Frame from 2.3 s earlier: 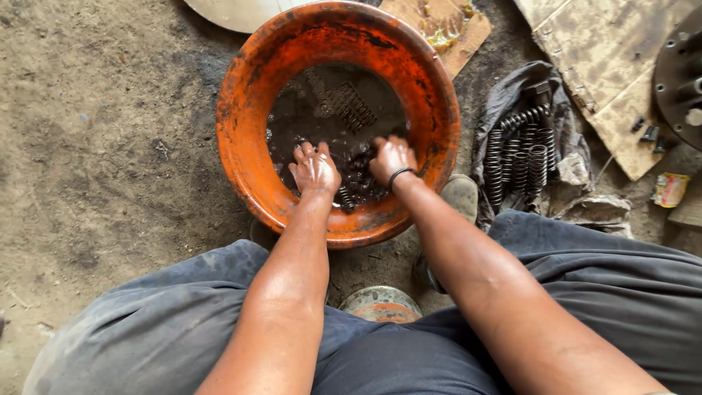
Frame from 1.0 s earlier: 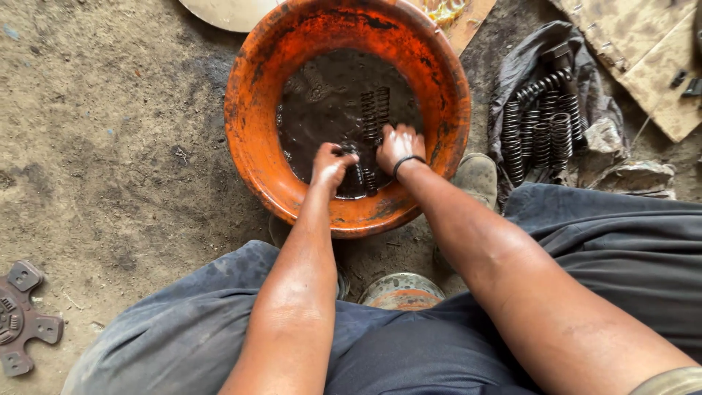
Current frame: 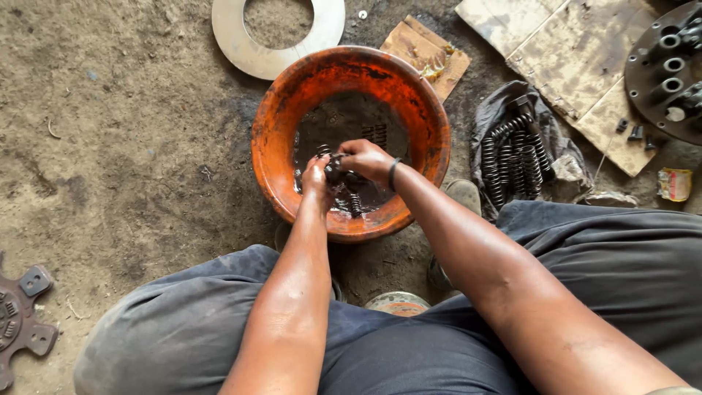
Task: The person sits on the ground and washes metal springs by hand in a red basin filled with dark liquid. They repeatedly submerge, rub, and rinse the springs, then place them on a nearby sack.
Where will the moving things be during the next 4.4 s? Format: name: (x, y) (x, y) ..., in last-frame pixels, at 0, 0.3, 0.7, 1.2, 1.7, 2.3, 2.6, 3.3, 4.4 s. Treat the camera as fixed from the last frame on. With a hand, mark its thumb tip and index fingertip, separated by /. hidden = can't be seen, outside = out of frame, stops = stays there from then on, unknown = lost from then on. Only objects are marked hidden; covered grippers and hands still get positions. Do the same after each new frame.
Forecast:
metal coil spring: (326, 158) (353, 144) (367, 146) (387, 148) (365, 150) (369, 146) (338, 141) (347, 161) (337, 168)
small dark wet rag: (342, 170) (362, 141) (365, 141) (368, 141) (371, 141) (377, 127) (378, 143) (380, 176) hidden
left hand: (323, 157)/(328, 155) (350, 146)/(355, 141) (361, 144)/(360, 148) (376, 133)/(382, 141) (350, 137)/(361, 159) (355, 138)/(367, 155) (323, 126)/(342, 144) (337, 134)/(347, 146) (327, 151)/(336, 160)
right hand: (342, 166)/(343, 168) (360, 139)/(369, 135) (363, 126)/(355, 137) (389, 121)/(380, 124) (371, 121)/(370, 127) (378, 118)/(368, 128) (343, 132)/(351, 142) (377, 168)/(385, 158) (384, 184)/(383, 167)

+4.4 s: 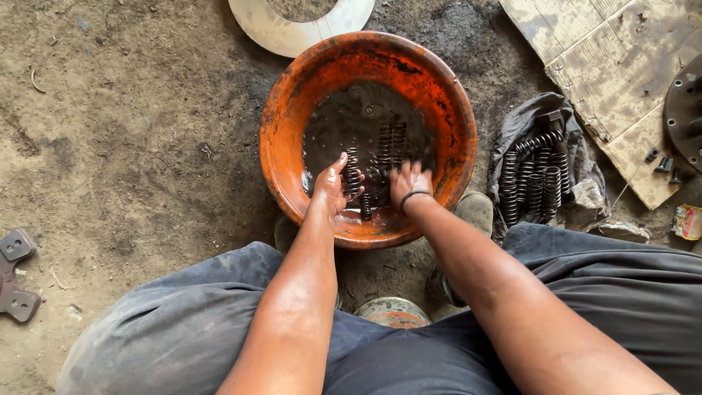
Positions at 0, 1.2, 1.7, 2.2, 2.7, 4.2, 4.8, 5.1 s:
metal coil spring: (352, 172) hidden (387, 161) (378, 148) (364, 135) (392, 176) (357, 175) (359, 175)
left hand: (343, 153)/(352, 164) (358, 132)/(373, 131) (377, 138)/(388, 140) (367, 136)/(374, 151) (351, 130)/(368, 136) (384, 149)/(395, 152) (346, 149)/(360, 158) (352, 148)/(362, 160)
right hand: (398, 193)/(398, 175) (377, 137)/(373, 139) (399, 132)/(398, 144) (389, 139)/(394, 147) (362, 141)/(376, 134) (408, 137)/(400, 149) (400, 174)/(405, 170) (408, 193)/(404, 181)

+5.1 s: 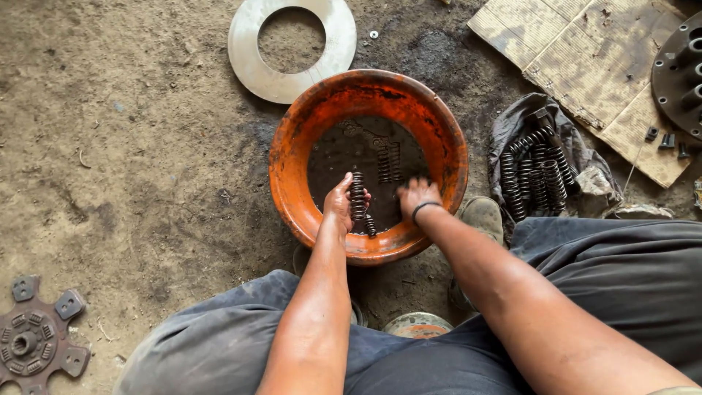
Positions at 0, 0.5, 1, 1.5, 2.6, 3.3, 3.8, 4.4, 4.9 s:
metal coil spring: (358, 196) (356, 210) (355, 206) (353, 199) (372, 193) (354, 195) (352, 195) (345, 201) (343, 192)
small dark wet rag: (404, 188) (395, 193) (387, 198) (384, 203) (384, 210) (392, 197) (395, 202) (393, 207) (348, 206)
left hand: (347, 173)/(358, 182) (356, 187)/(356, 194) (350, 187)/(355, 191) (347, 183)/(348, 184) (365, 188)/(366, 187) (339, 173)/(355, 180) (337, 178)/(349, 176) (339, 185)/(346, 187) (343, 180)/(351, 176)
right hand: (407, 206)/(403, 195) (394, 205)/(394, 197) (395, 215)/(393, 202) (395, 217)/(388, 205) (380, 191)/(373, 188) (396, 196)/(396, 187) (404, 213)/(404, 203) (399, 226)/(394, 217) (339, 179)/(343, 186)

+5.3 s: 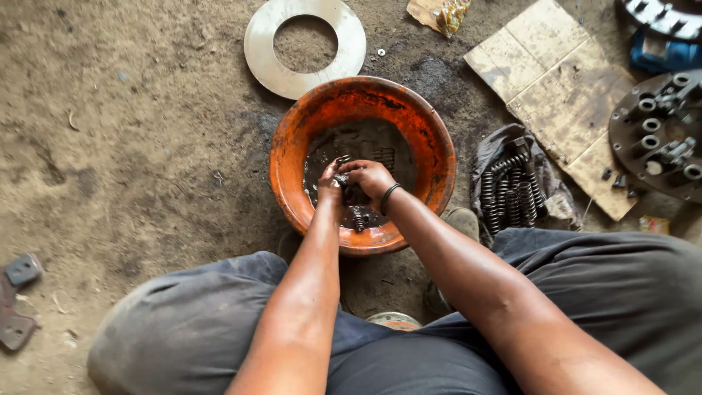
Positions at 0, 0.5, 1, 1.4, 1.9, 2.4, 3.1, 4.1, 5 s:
metal coil spring: (342, 173) (355, 187) (356, 182) (354, 190) (370, 163) (501, 197) hidden hidden hidden
metal coil spring: (382, 165) (382, 165) (382, 165) (382, 165) (382, 165) (382, 165) (382, 165) (347, 196) (347, 193)
small dark wet rag: (354, 189) (343, 177) (353, 176) (378, 201) (392, 200) (392, 200) hidden (376, 212) (382, 203)
left hand: (332, 164)/(343, 160) (356, 179)/(358, 169) (359, 178)/(361, 165) (351, 172)/(348, 171) (354, 167)/(356, 180) (363, 200)/(359, 200) (365, 207)/(357, 193) (336, 180)/(334, 182) (333, 178)/(345, 187)
right hand: (346, 177)/(339, 170) (342, 156)/(339, 152) (362, 137)/(358, 158) (376, 189)/(387, 189) (366, 173)/(378, 165) (501, 190)/(516, 193) (371, 188)/(367, 157) (386, 226)/(380, 218) (389, 230)/(382, 219)

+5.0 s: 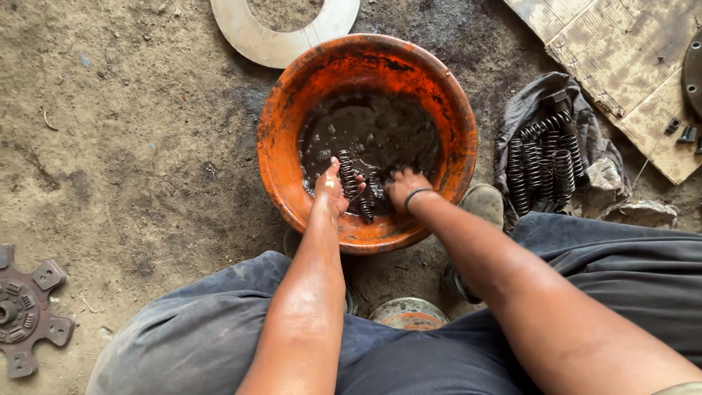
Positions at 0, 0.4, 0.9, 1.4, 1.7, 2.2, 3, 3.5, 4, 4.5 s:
metal coil spring: (348, 176) (353, 162) (382, 134) (381, 147) (380, 155) (362, 149) (391, 158) (375, 158) (359, 166) (361, 169)
small dark wet rag: (387, 184) (368, 179) (388, 150) (391, 160) (393, 165) (378, 164) (413, 144) (384, 148) (406, 174) (410, 184)
left hand: (333, 156)/(348, 164) (342, 149)/(348, 151) (367, 138)/(380, 130) (329, 128)/(341, 143) (358, 137)/(372, 146) (349, 128)/(358, 128) (374, 130)/(387, 130) (355, 124)/(369, 144) (351, 129)/(357, 136) (346, 141)/(358, 151)
right hand: (400, 205)/(392, 192) (365, 160)/(359, 155) (388, 130)/(395, 122) (354, 147)/(364, 151) (384, 134)/(386, 147) (379, 125)/(382, 137) (412, 108)/(396, 124) (387, 117)/(391, 135) (402, 168)/(408, 155) (404, 205)/(402, 195)

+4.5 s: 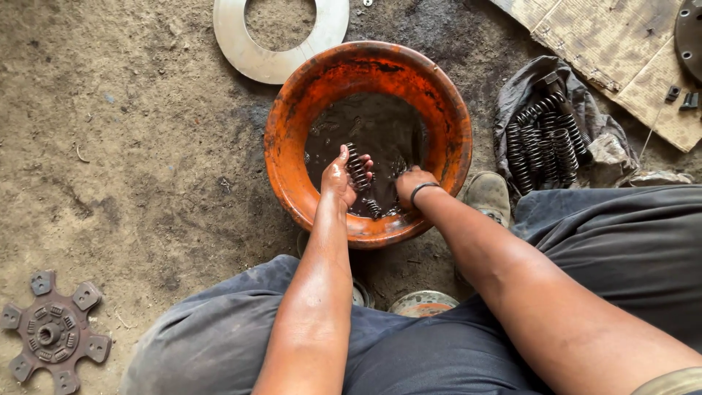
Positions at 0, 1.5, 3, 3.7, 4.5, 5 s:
metal coil spring: (356, 168) (356, 156) (370, 166) (371, 184) (361, 183) (369, 155)
small dark wet rag: (403, 176) (354, 147) (380, 144) (397, 191) (381, 188) (372, 146)
left hand: (342, 145)/(355, 153) (347, 149)/(357, 151) (379, 175)/(378, 153) (374, 167)/(370, 161) (350, 168)/(357, 167) (357, 143)/(373, 151)
right hand: (406, 200)/(405, 191) (338, 145)/(354, 141) (369, 116)/(374, 118) (399, 185)/(400, 178) (378, 193)/(382, 187) (361, 146)/(376, 140)

